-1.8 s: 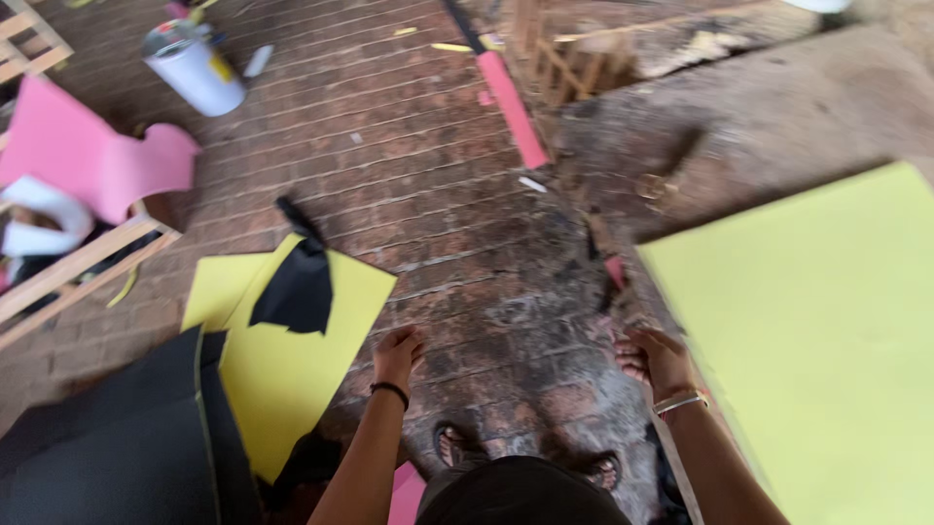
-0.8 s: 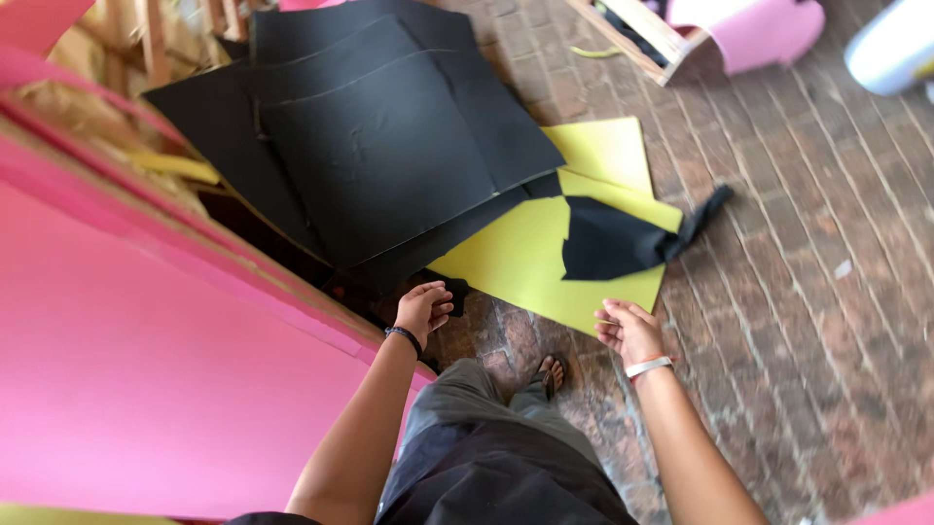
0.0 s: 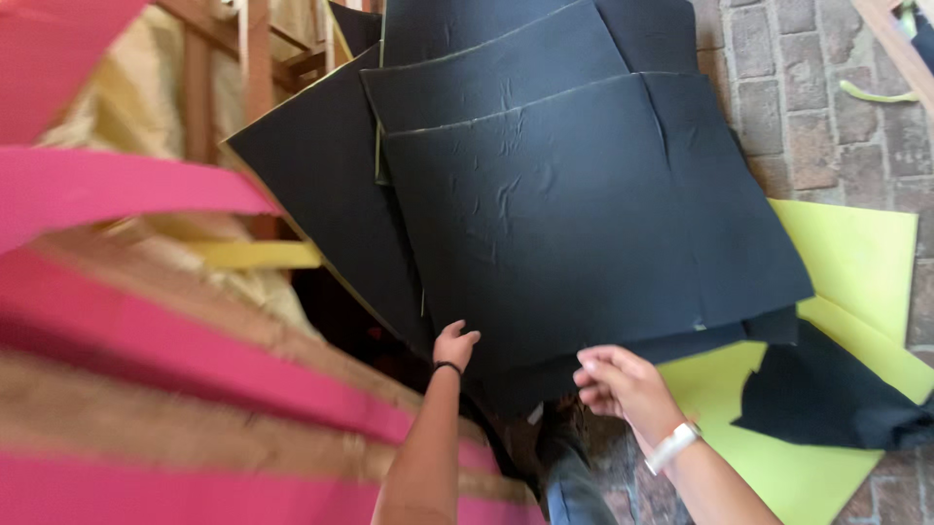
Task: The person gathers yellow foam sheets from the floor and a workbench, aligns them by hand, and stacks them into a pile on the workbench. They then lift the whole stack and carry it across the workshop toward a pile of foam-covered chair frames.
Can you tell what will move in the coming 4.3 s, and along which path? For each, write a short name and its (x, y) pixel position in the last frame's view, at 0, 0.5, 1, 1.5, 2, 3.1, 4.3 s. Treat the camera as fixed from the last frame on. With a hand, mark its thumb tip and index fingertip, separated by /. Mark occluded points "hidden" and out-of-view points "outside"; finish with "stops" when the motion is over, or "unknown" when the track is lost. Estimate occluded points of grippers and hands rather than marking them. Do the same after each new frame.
yellow foam sheet with black backing: (562, 219) (556, 261) (845, 210) outside hidden outside outside
left hand: (482, 323)/(460, 309) (455, 335)/(445, 333) outside/(903, 514) outside outside outside outside
right hand: (593, 361)/(582, 359) (627, 431)/(627, 421) (761, 500)/(824, 489) unknown

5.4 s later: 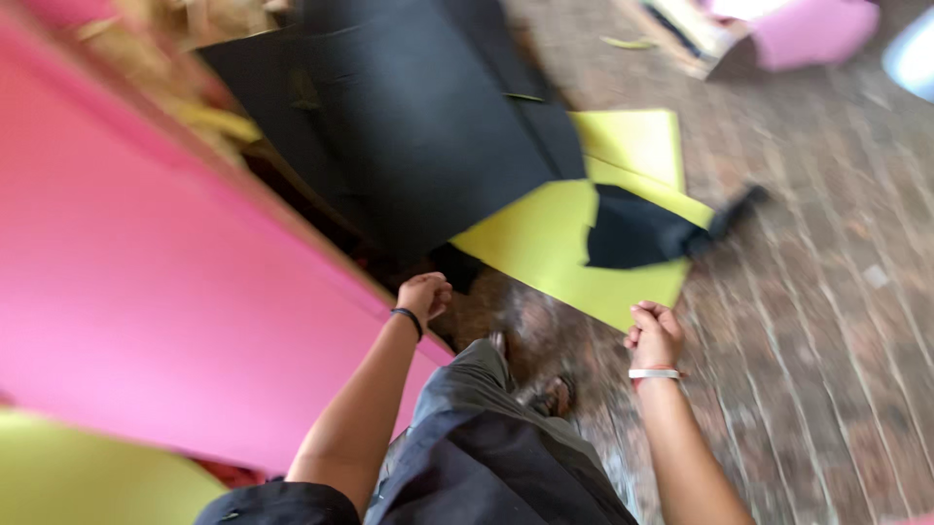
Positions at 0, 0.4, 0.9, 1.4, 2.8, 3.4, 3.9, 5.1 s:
yellow foam sheet with black backing: (416, 124) (416, 124) (416, 124) (417, 112) hidden outside outside outside
left hand: (446, 275)/(447, 270) (384, 231)/(386, 234) (381, 169)/(365, 170) (384, 160)/(370, 149) outside outside outside outside
right hand: (634, 307)/(642, 304) (484, 183)/(486, 182) (432, 120)/(434, 121) (468, 146)/(470, 148) unknown

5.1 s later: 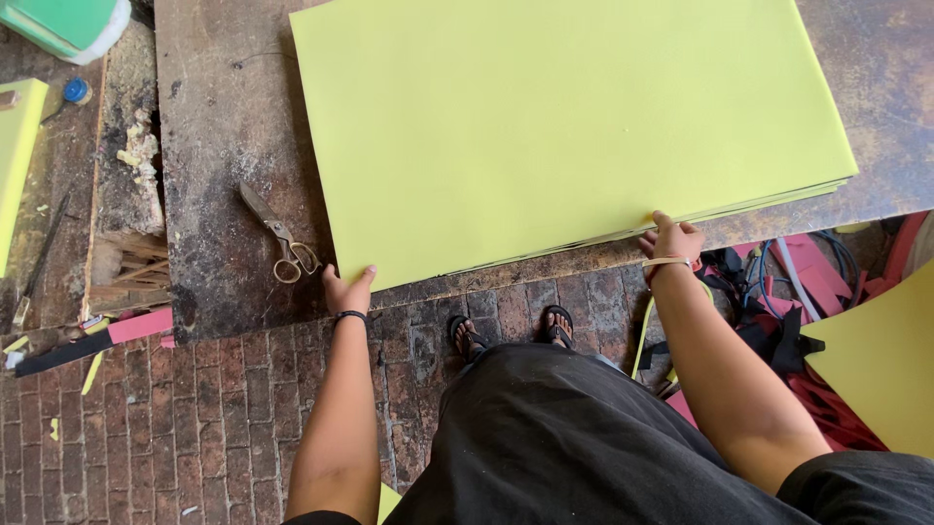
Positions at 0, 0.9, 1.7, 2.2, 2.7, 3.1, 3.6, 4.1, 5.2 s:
yellow foam sheet with black backing: (569, 117) (570, 118) (518, 121) stops
left hand: (374, 267)/(335, 265) (370, 261)/(350, 262) (326, 397)/(306, 399) outside outside outside outside outside outside
right hand: (657, 209)/(668, 217) (651, 196)/(661, 209) (433, 279)/(445, 289) outside outside outside outside outside outside

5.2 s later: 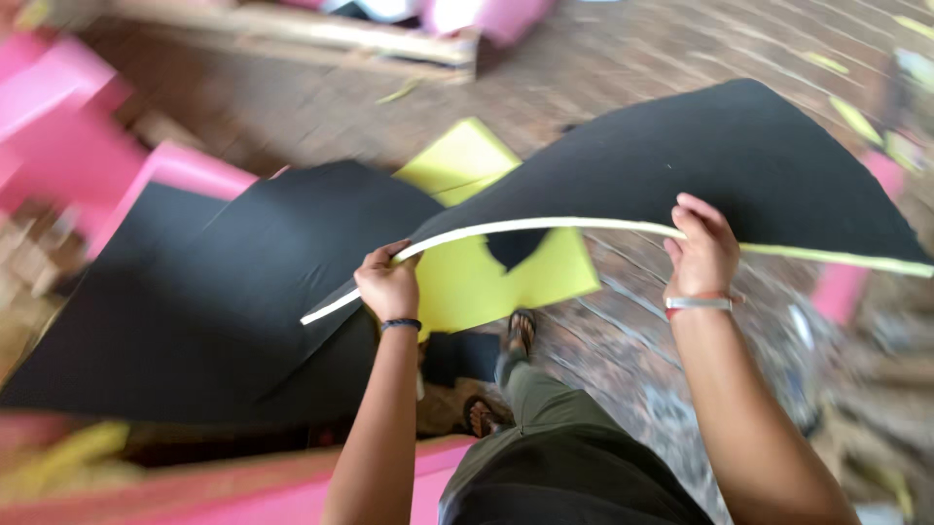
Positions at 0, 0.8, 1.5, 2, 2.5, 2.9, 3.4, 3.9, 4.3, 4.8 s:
yellow foam sheet with black backing: (657, 182) outside outside outside outside outside outside outside outside outside
left hand: (416, 255)/(407, 245) outside unknown
right hand: (678, 212)/(688, 201) outside unknown

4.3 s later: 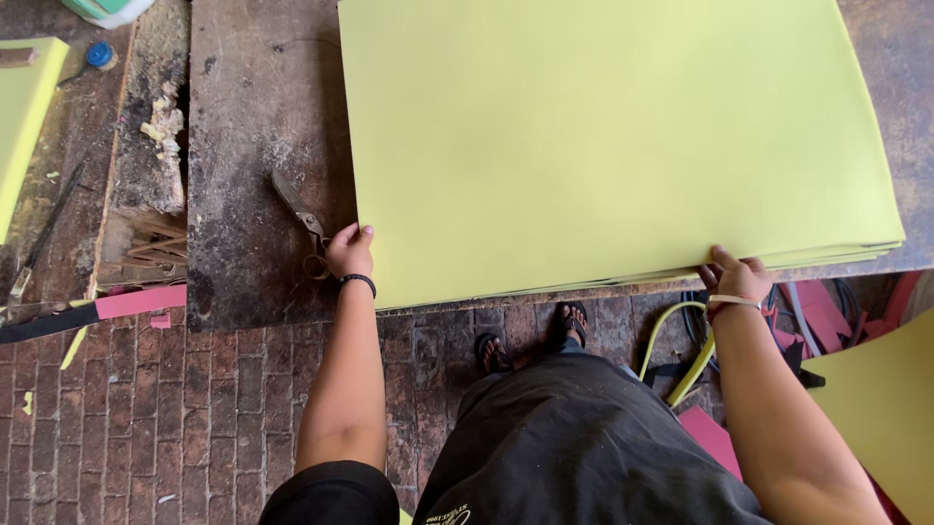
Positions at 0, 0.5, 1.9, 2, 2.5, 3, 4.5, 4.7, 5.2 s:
yellow foam sheet with black backing: (613, 131) (605, 140) (618, 176) (619, 172) (612, 173) (604, 172) (358, 267) stops
left hand: (369, 214)/(359, 208) (379, 221)/(357, 210) (378, 249)/(363, 241) (380, 247)/(366, 239) (389, 247)/(379, 248) (386, 245)/(377, 241) outside outside outside
right hand: (717, 241)/(728, 237) (717, 245)/(739, 245) (716, 246)/(709, 262) (715, 243)/(710, 260) (709, 237)/(713, 246) (723, 234)/(716, 240) (326, 470)/(314, 465) outside outside

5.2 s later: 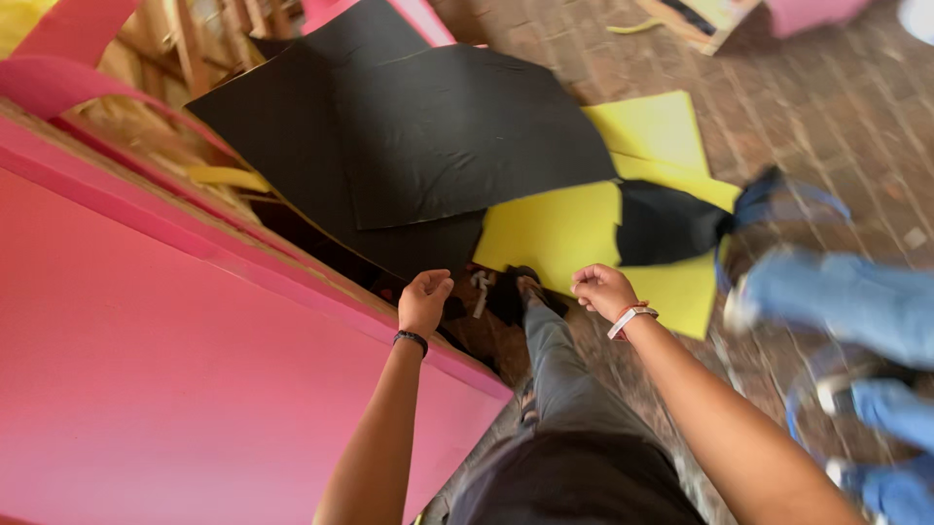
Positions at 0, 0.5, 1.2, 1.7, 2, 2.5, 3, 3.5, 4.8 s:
yellow foam sheet with black backing: (467, 134) (467, 134) (466, 146) (479, 171) (537, 255) outside hidden hidden outside
left hand: (449, 277)/(446, 269) (430, 220)/(429, 220) (447, 271)/(448, 270) (441, 235)/(423, 247) (396, 263)/(433, 247) (534, 361)/(539, 324) unknown
right hand: (571, 285)/(572, 279) (509, 214)/(510, 214) (522, 186)/(527, 183) (561, 210)/(566, 206) (657, 338)/(663, 334) outside unknown

